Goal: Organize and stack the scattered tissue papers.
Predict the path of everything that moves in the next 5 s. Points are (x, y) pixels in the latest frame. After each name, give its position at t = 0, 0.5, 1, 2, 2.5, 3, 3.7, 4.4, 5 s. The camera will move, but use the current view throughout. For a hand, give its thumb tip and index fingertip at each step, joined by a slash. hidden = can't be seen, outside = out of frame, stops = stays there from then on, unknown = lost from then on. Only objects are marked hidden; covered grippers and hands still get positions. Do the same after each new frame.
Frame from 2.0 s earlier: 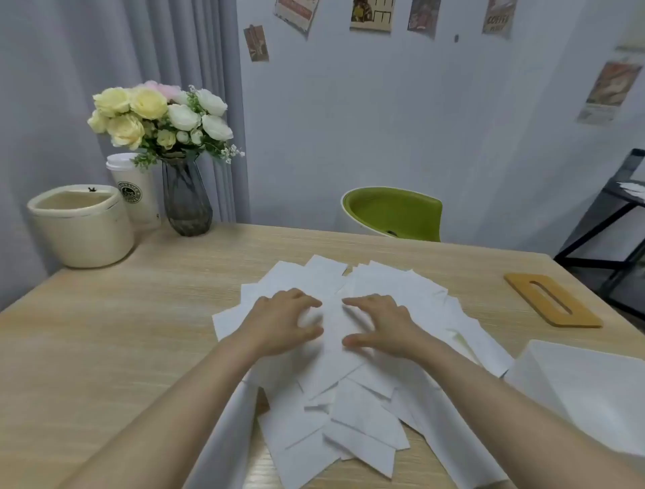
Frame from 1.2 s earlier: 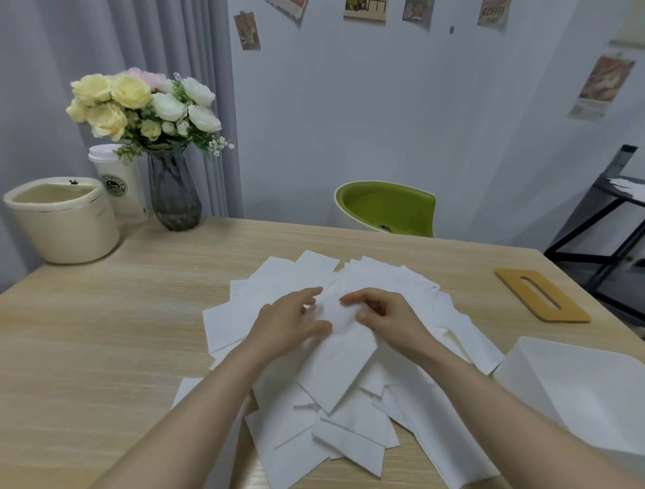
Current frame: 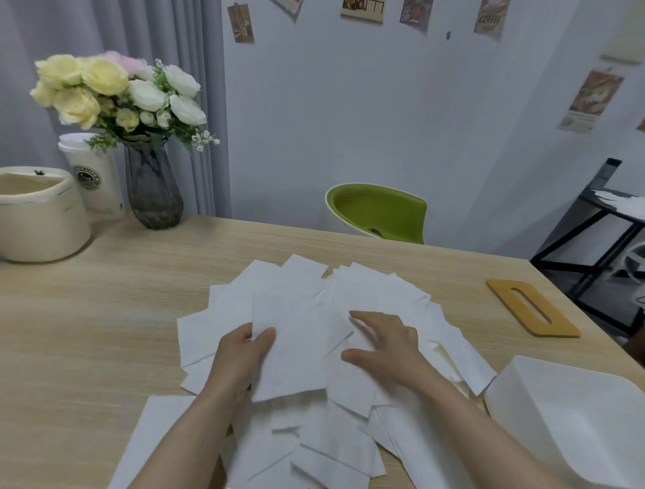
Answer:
white tissue stack: (289, 346) (296, 358) (278, 343) (270, 340) (263, 345) (269, 349) (276, 358) (279, 355) (287, 358)
white folded tissue: (349, 371) (342, 348) (354, 351) (361, 359) (364, 345) (343, 331) (347, 328) (352, 355) (354, 353)
left hand: (273, 332)/(280, 333) (276, 350)/(289, 347) (260, 332)/(272, 330) (254, 331)/(264, 329) (245, 331)/(254, 328) (252, 336)/(262, 334) (259, 350)/(272, 347) (261, 345)/(274, 340) (266, 347)/(278, 340)
right hand: (341, 349)/(349, 308) (323, 319)/(331, 314) (389, 328)/(375, 325) (391, 327)/(382, 304) (394, 337)/(383, 333) (363, 322)/(379, 303) (363, 319)/(373, 322) (360, 349)/(375, 329) (352, 336)/(348, 316)

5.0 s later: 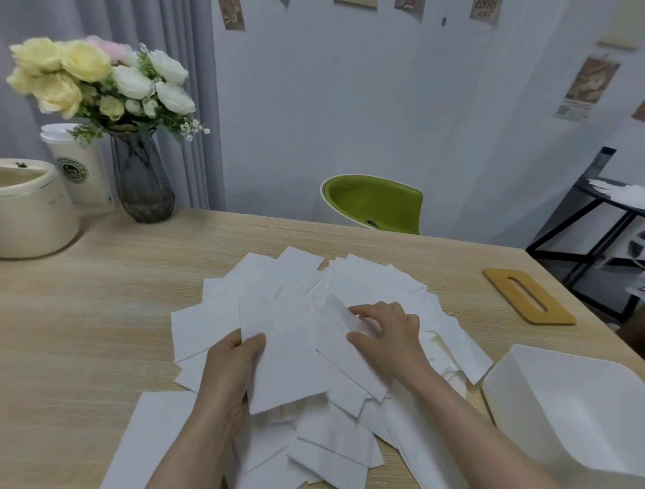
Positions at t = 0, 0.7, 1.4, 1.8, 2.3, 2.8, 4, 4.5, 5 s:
white tissue stack: (283, 352) (294, 358) (300, 349) (294, 352) (245, 353) (265, 358) (329, 343) (337, 354) (327, 360)
left hand: (262, 341)/(274, 333) (276, 329)/(297, 335) (275, 331)/(293, 325) (274, 348)/(282, 330) (230, 347)/(239, 335) (246, 353)/(256, 340) (310, 321)/(318, 309) (310, 320)/(307, 308) (319, 337)/(322, 320)
right hand: (349, 328)/(345, 309) (355, 319)/(347, 315) (321, 330)/(329, 311) (332, 335)/(335, 315) (330, 354)/(344, 318) (356, 332)/(349, 338) (340, 340)/(360, 303) (360, 348)/(352, 311) (345, 359)/(340, 320)

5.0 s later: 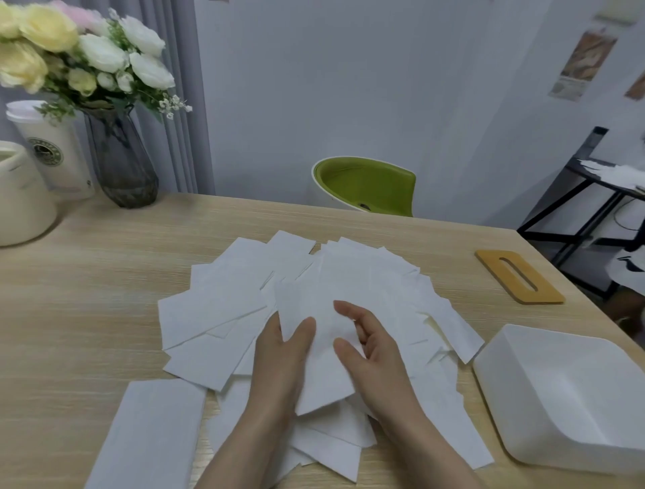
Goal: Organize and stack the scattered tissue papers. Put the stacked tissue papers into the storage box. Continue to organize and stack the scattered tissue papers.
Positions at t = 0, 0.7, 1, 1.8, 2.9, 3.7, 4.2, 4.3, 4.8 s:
white tissue stack: (319, 345) (371, 325) (482, 331) (589, 386) (566, 401) stops
white tissue stack: hidden hidden hidden hidden hidden (343, 322) (353, 328) (351, 322) (313, 348)
left hand: (310, 322)/(313, 305) (319, 310)/(329, 285) (425, 318)/(431, 292) (557, 357)/(549, 356) (515, 340)/(521, 324) (305, 331)/(313, 316) (311, 329)/(315, 307) (314, 325)/(310, 301) (296, 337)/(307, 328)
right hand: (337, 343)/(332, 304) (412, 341)/(411, 319) (530, 344)/(529, 324) (621, 387)/(620, 385) (593, 354)/(579, 338) (358, 322)/(362, 294) (376, 311)/(374, 319) (376, 312)/(373, 311) (379, 335)/(382, 325)

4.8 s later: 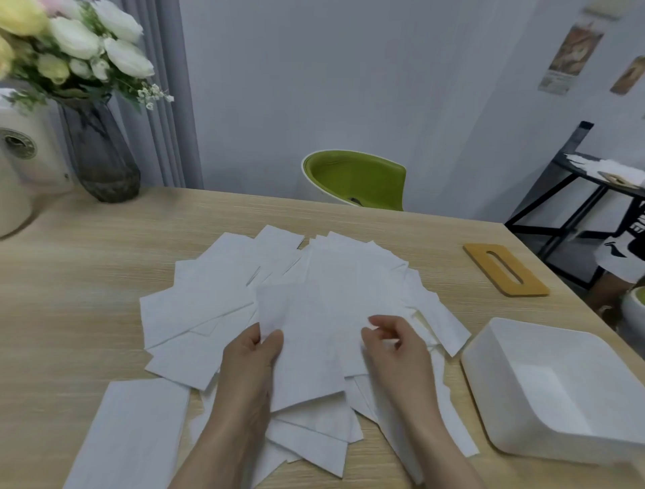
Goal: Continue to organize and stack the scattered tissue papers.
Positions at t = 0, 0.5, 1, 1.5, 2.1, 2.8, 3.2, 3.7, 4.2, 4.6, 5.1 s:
white tissue stack: (299, 345) (291, 352) (294, 352) (288, 366) (283, 346) (271, 344) (277, 351) (282, 353) (299, 357) (296, 355) (295, 361)
white folded tissue: (353, 333) (353, 332) (373, 319) (299, 350) hidden hidden hidden hidden hidden hidden hidden
white folded tissue: hidden hidden hidden hidden (333, 277) (333, 277) (350, 344) (350, 344) (365, 347) (381, 320) (302, 348)
left hand: (282, 334)/(292, 324) (270, 347)/(279, 333) (267, 338)/(282, 331) (260, 327)/(285, 333) (261, 335)/(280, 331) (245, 329)/(258, 320) (255, 330)/(266, 320) (259, 336)/(270, 325) (274, 340)/(287, 327) (267, 338)/(282, 328) (261, 322)/(292, 322)
right hand: (366, 331)/(369, 320) (366, 330)/(379, 306) (400, 313)/(394, 318) (328, 338)/(323, 344) (337, 318)/(334, 317) (343, 306)/(338, 305) (375, 363)/(372, 362) (367, 344)/(374, 340) (382, 334)/(382, 335) (401, 319)/(401, 321) (324, 342)/(318, 346)

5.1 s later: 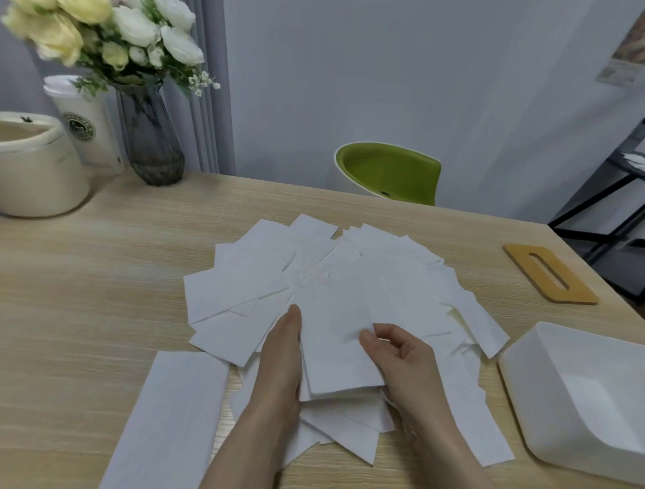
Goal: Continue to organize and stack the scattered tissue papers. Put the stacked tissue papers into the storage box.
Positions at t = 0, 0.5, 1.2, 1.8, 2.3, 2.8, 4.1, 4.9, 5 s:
white tissue stack: (331, 348) (339, 331) (385, 322) (629, 366) (638, 396) (625, 417) (602, 412) stops
left hand: (299, 307)/(329, 309) (314, 309)/(320, 295) (343, 294)/(337, 259) (566, 348)/(580, 335) (582, 365)/(586, 355) (572, 357)/(570, 355) (332, 329)/(333, 305) (341, 343)/(341, 320) (342, 342)/(343, 319)
right hand: (360, 331)/(354, 334) (354, 334)/(371, 303) (428, 327)/(423, 304) outside outside outside (413, 352)/(424, 317) (422, 376)/(437, 364) (426, 371)/(438, 370)

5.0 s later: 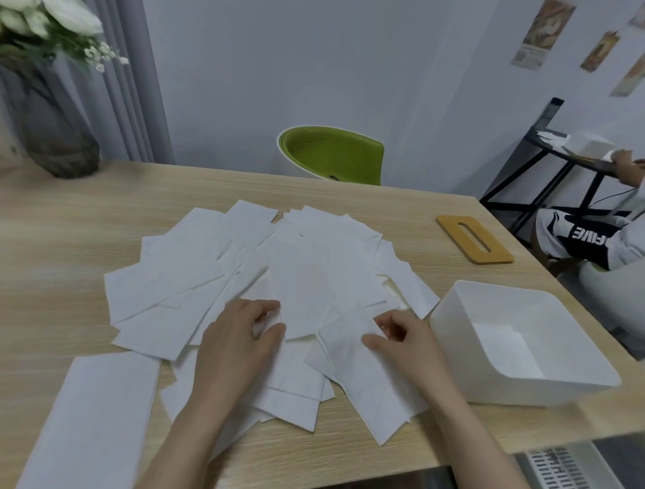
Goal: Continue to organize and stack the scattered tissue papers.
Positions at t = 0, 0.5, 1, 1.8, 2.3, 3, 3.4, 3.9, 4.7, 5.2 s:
white tissue stack: (369, 373) (366, 347) (335, 348) (302, 335) (294, 334) (288, 334) (288, 337) (287, 335) (280, 335) (279, 338)
white folded tissue: hidden hidden hidden (376, 367) (374, 370) (372, 357) (357, 320) (292, 330) hidden hidden
left hand: (280, 322)/(280, 299) (293, 314)/(291, 292) (320, 321)/(322, 320) (289, 320)/(296, 310) (279, 322)/(289, 312) (273, 327)/(290, 322) (263, 317)/(277, 304) (255, 305)/(276, 304) (255, 312)/(267, 300) (254, 318)/(266, 305)
right hand: (363, 338)/(373, 335) (378, 308)/(380, 309) (350, 308)/(351, 305) (368, 350)/(381, 324) (359, 349)/(373, 341) (379, 325)/(385, 335) (378, 308)/(372, 300) (314, 323)/(309, 308) (336, 303)/(354, 278) (309, 297)/(330, 259)

